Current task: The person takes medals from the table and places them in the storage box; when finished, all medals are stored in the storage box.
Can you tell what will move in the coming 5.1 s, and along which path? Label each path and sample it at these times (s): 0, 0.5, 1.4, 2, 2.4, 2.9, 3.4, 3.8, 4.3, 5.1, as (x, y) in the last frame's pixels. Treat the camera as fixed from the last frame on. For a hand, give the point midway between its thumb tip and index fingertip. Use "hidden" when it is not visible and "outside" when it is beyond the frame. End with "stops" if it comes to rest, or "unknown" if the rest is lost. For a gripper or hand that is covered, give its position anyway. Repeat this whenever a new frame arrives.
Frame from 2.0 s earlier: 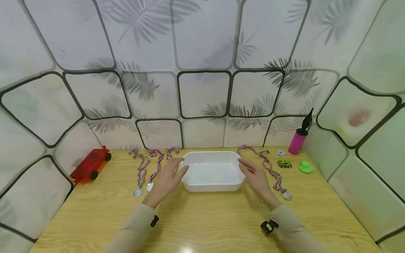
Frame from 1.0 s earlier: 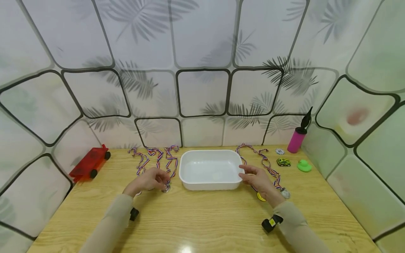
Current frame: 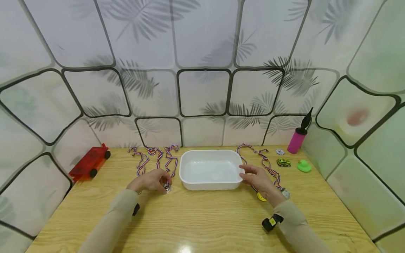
silver medal with striped ribbon: (167, 187) (168, 186) (168, 159) (168, 136) (166, 126) (167, 111) (180, 110) (192, 126) (203, 141) (219, 156)
left hand: (169, 189) (169, 187) (171, 158) (170, 136) (168, 124) (168, 111) (181, 110) (193, 125) (204, 138) (219, 153)

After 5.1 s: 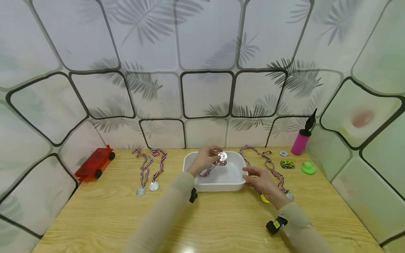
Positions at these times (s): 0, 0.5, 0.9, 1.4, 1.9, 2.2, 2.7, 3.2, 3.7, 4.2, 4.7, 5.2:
silver medal with striped ribbon: (222, 157) (228, 163) (232, 167) (234, 171) stops
left hand: (222, 154) (227, 161) (230, 166) (232, 170) (231, 170) (230, 166) (221, 163) (199, 161) (179, 167) (165, 175) (155, 180) (156, 183)

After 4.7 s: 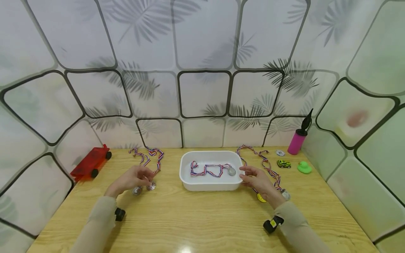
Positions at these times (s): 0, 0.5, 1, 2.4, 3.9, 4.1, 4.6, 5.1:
silver medal with striped ribbon: (151, 186) (152, 185) (156, 185) (163, 169) (169, 145) (169, 139) (170, 130) (172, 119)
left hand: (152, 179) (153, 183) (157, 186) (164, 164) (170, 141) (171, 136) (173, 128) (176, 117)

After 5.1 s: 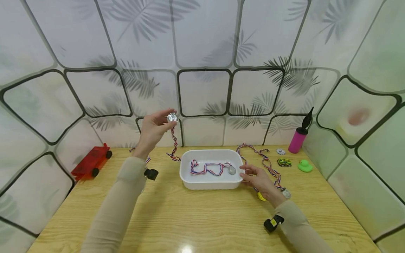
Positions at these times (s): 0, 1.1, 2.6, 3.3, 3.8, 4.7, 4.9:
silver medal with striped ribbon: (172, 118) (185, 119) (209, 152) (217, 160) (220, 162) (223, 169) (224, 170)
left hand: (176, 116) (189, 118) (211, 151) (218, 157) (220, 161) (221, 168) (222, 168)

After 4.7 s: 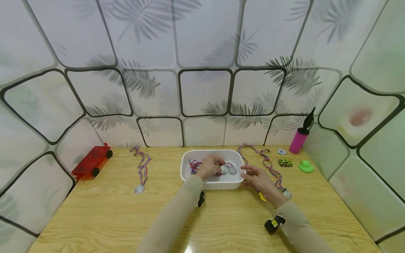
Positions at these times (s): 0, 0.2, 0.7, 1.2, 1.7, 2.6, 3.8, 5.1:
left hand: (222, 168) (223, 169) (219, 166) (212, 161) (195, 159) (161, 168) (141, 186) (145, 190)

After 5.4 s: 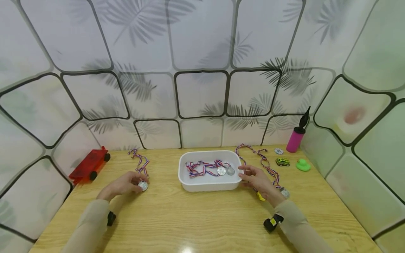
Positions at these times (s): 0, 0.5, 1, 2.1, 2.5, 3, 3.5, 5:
silver medal with striped ribbon: (143, 186) (146, 178) (148, 172) (159, 158) (159, 140) (162, 130) (163, 119) (189, 126)
left hand: (146, 186) (147, 177) (150, 169) (162, 155) (160, 138) (163, 128) (164, 118) (191, 124)

